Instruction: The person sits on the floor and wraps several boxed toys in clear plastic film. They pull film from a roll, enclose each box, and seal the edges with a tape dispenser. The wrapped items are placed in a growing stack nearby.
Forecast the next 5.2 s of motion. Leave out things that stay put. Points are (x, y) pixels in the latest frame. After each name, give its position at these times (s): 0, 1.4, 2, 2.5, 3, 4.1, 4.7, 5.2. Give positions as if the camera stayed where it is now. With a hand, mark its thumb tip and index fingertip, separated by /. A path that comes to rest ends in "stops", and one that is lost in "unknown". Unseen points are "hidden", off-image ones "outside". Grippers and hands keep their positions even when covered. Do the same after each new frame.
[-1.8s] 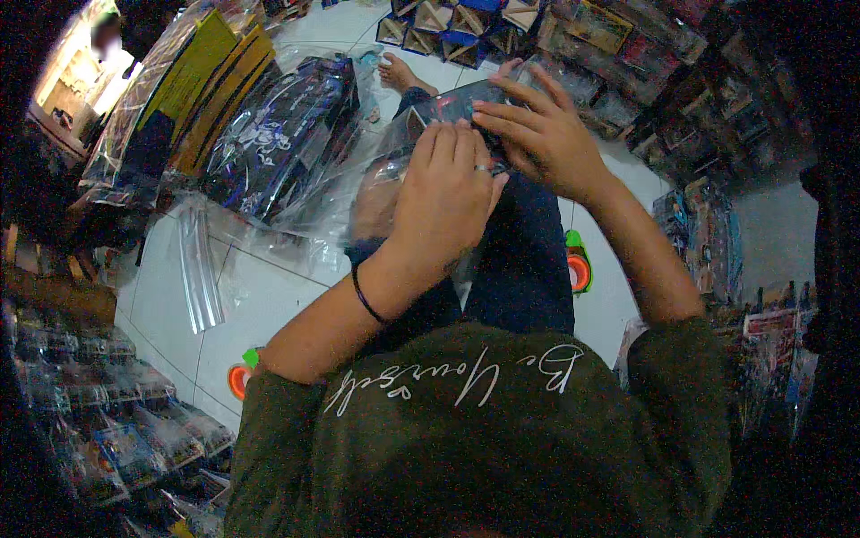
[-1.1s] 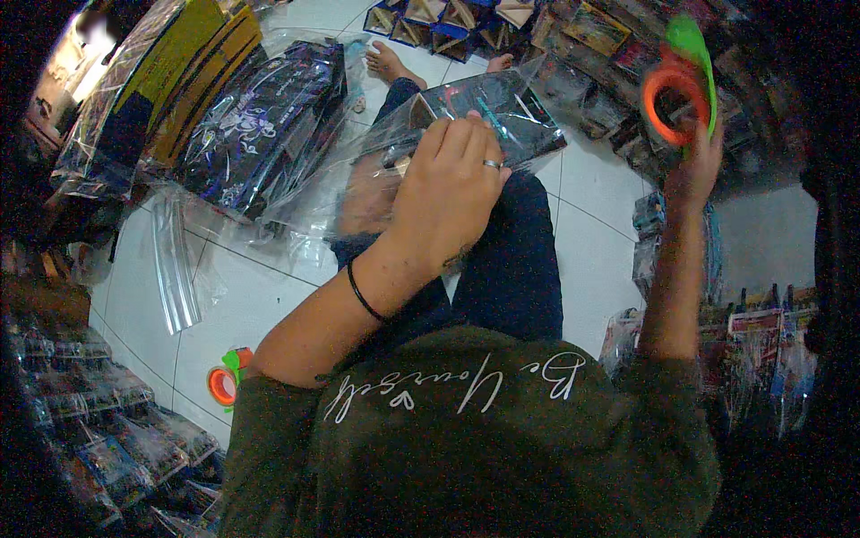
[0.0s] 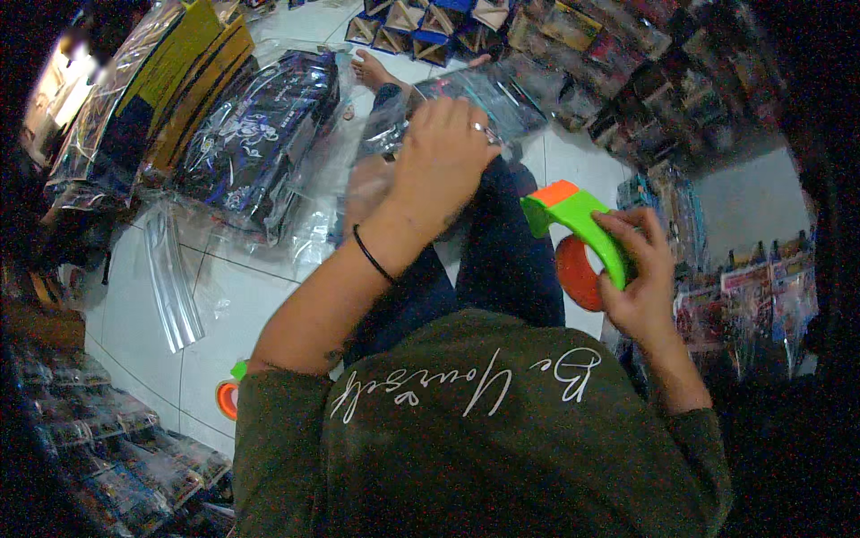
teal wooden toy bus in clear plastic wrap: (450, 118) (416, 148) (438, 88) (455, 163) (437, 169) (439, 166) (453, 167) (443, 178)
left hand: (487, 156)/(477, 114) outside outside (303, 98)/(296, 128) (302, 144)/(275, 134) (402, 136)/(393, 113) (422, 134)/(419, 133) (431, 139)/(420, 140)
right hand: (594, 262)/(597, 205) (451, 269)/(446, 214) (503, 175)/(506, 151) (565, 110)/(559, 106) (474, 129)/(476, 90) (438, 140)/(436, 136) (552, 109)/(550, 93) (437, 135)/(436, 132)

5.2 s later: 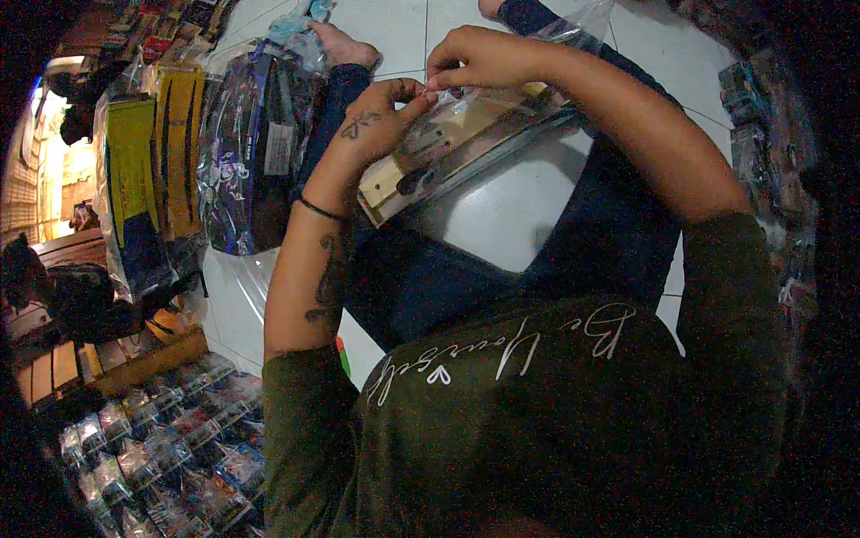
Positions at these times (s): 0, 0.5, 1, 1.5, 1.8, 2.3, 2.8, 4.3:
left hand: (432, 100)/(427, 98) (447, 110)/(438, 102) (441, 111)/(438, 107) (413, 120)/(409, 111) (436, 110)/(427, 106) (432, 107)/(429, 107) (340, 191)/(335, 188) (470, 130)/(466, 123)
right hand: (439, 92)/(442, 82) (473, 109)/(467, 99) (533, 55)/(510, 24) (449, 117)/(447, 103) (446, 106)/(458, 94) outside (449, 114)/(450, 102) (524, 109)/(517, 101)

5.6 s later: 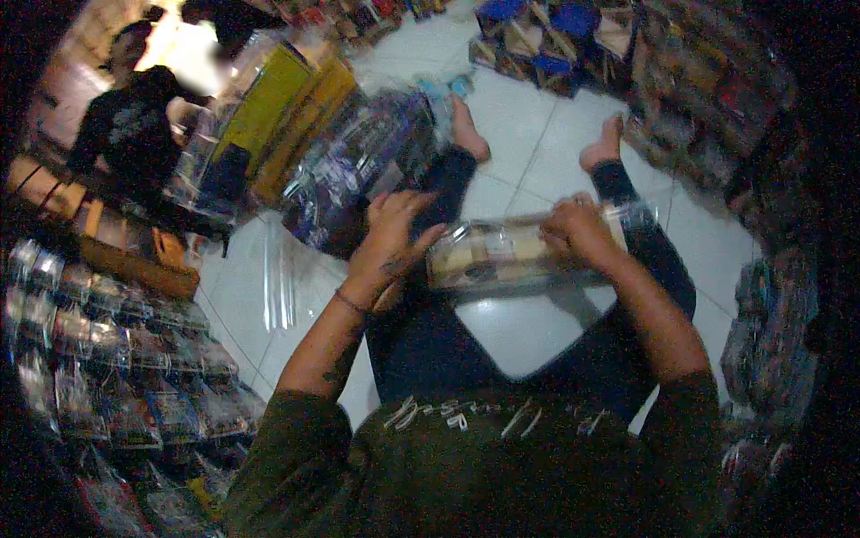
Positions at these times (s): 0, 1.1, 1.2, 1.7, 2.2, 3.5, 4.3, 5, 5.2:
teal wooden toy bus in clear plastic wrap: (521, 253) (531, 253) (528, 249) (526, 245) (523, 235) (512, 242) (519, 244) stops
green and orange tape dispenser: hidden hidden hidden hidden hidden (578, 229) (561, 172) (561, 311) (557, 304)
left hand: (436, 232)/(430, 205) (515, 237)/(512, 230) (523, 237)/(516, 228) (539, 229)/(523, 232) (534, 221)/(521, 227) (541, 228)/(532, 233) (538, 227)/(532, 233) (537, 224)/(532, 227) (540, 223)/(527, 228)
right hand: (546, 237)/(547, 231) (537, 235)/(536, 222) (543, 238)/(543, 229) (678, 272)/(700, 261) (667, 318)/(671, 318) (590, 218)/(583, 195) (556, 147)/(553, 146) (568, 327)/(571, 287) (557, 335)/(560, 302)

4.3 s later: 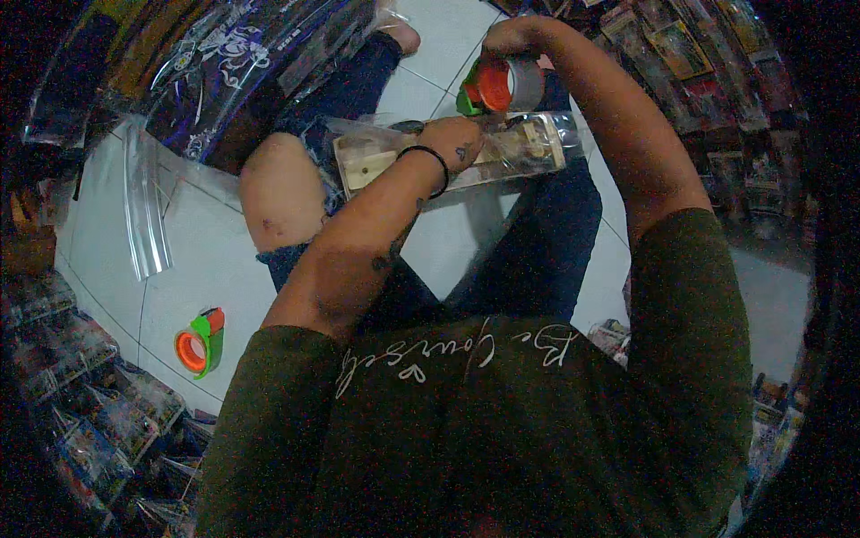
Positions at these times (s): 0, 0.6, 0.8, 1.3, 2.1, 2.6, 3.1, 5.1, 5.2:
teal wooden toy bus in clear plastic wrap: (450, 155) (451, 151) (455, 152) (458, 155) (461, 154) (548, 220) (553, 242) (552, 263) (555, 271)
green and orange tape dispenser: (497, 86) (512, 237) (495, 226) (623, 243) (583, 227) stops
left hand: (478, 140)/(465, 145) (476, 136)/(463, 138) (480, 136)/(458, 139) (467, 132)/(462, 124) (482, 91)/(456, 115) (496, 224)/(483, 157) (525, 181)/(498, 93) (700, 183)/(675, 144) (685, 216)/(710, 153)
right hand: (504, 61)/(497, 59) (521, 256)/(529, 215) (497, 260)/(502, 225) (615, 251)/(635, 245) (472, 168)/(504, 156) (618, 125)/(555, 110) (641, 73)/(634, 25) (593, 162)/(579, 123) (596, 161)/(576, 126)

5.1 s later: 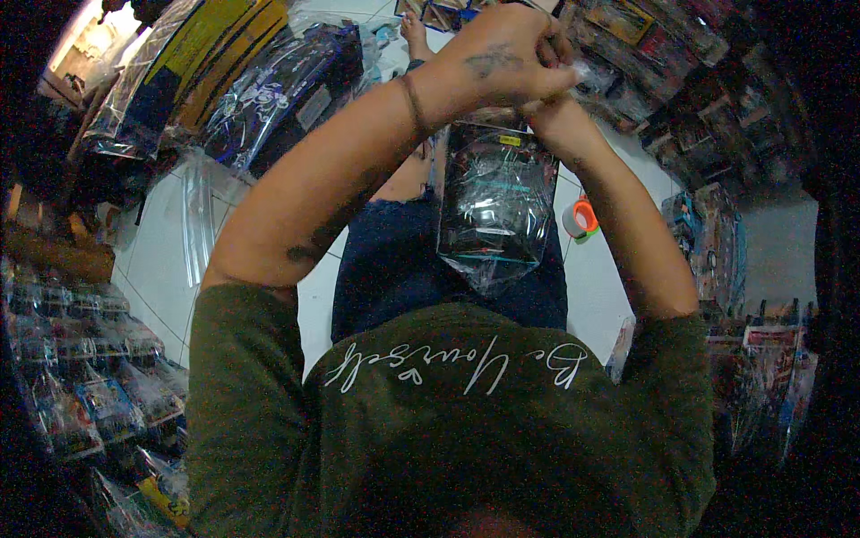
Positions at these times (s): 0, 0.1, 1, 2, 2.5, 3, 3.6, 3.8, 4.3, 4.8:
teal wooden toy bus in clear plastic wrap: (494, 191) (493, 192) (501, 171) (495, 134) (494, 155) (493, 133) (491, 155) (467, 91) (495, 156) (506, 139)
green and orange tape dispenser: (580, 218) (580, 218) (580, 218) (549, 39) (476, 57) (585, 143) (583, 195) stops
left hand: (571, 63)/(549, 54) (568, 92)/(562, 36) (491, 230)/(535, 202) (500, 180)/(514, 133) (496, 179)/(514, 134) (475, 173)/(498, 135) (531, 137)/(519, 97) (512, 35)/(457, 19) (474, 141)/(449, 127) (509, 211)/(455, 72)
right hand: (497, 100)/(492, 84) (496, 97)/(486, 85) (495, 245)/(493, 196) (603, 67)/(586, 11) (537, 66)/(471, 49) (615, 186)/(583, 166) (580, 181)/(589, 170) (601, 153)/(580, 132) (547, 75)/(507, 69) (509, 45)/(506, 29)

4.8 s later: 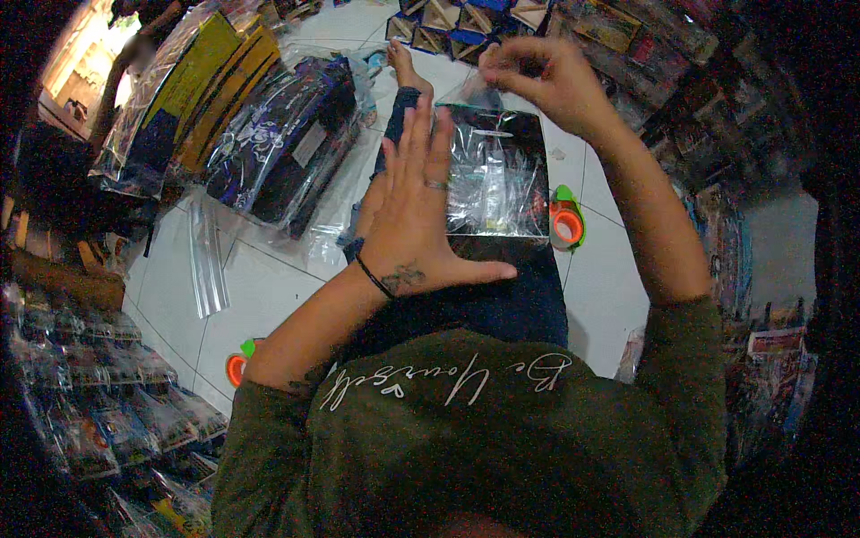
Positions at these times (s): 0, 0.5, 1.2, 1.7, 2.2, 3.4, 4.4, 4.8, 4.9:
teal wooden toy bus in clear plastic wrap: (492, 178) (490, 177) (492, 174) (502, 198) (484, 183) (451, 176) (445, 196) (438, 208) (445, 208)
green and orange tape dispenser: (566, 219) (566, 219) (578, 202) (418, 153) (576, 144) (583, 236) stops
left hand: (498, 249)/(436, 113) (494, 231)/(465, 91) (497, 231)/(503, 182) (493, 239)/(507, 189) (490, 244)/(501, 198) (411, 137)/(433, 164) (355, 318)/(417, 312) (405, 172)/(411, 159) (419, 188)/(414, 168)
right hand: (490, 79)/(487, 60) (488, 178)/(467, 150) (581, 209)/(581, 208) (454, 153)/(421, 125) (644, 172)/(595, 137) (506, 139)/(466, 148) (454, 163)/(429, 138) (505, 126)/(493, 128) (514, 160)/(486, 162)

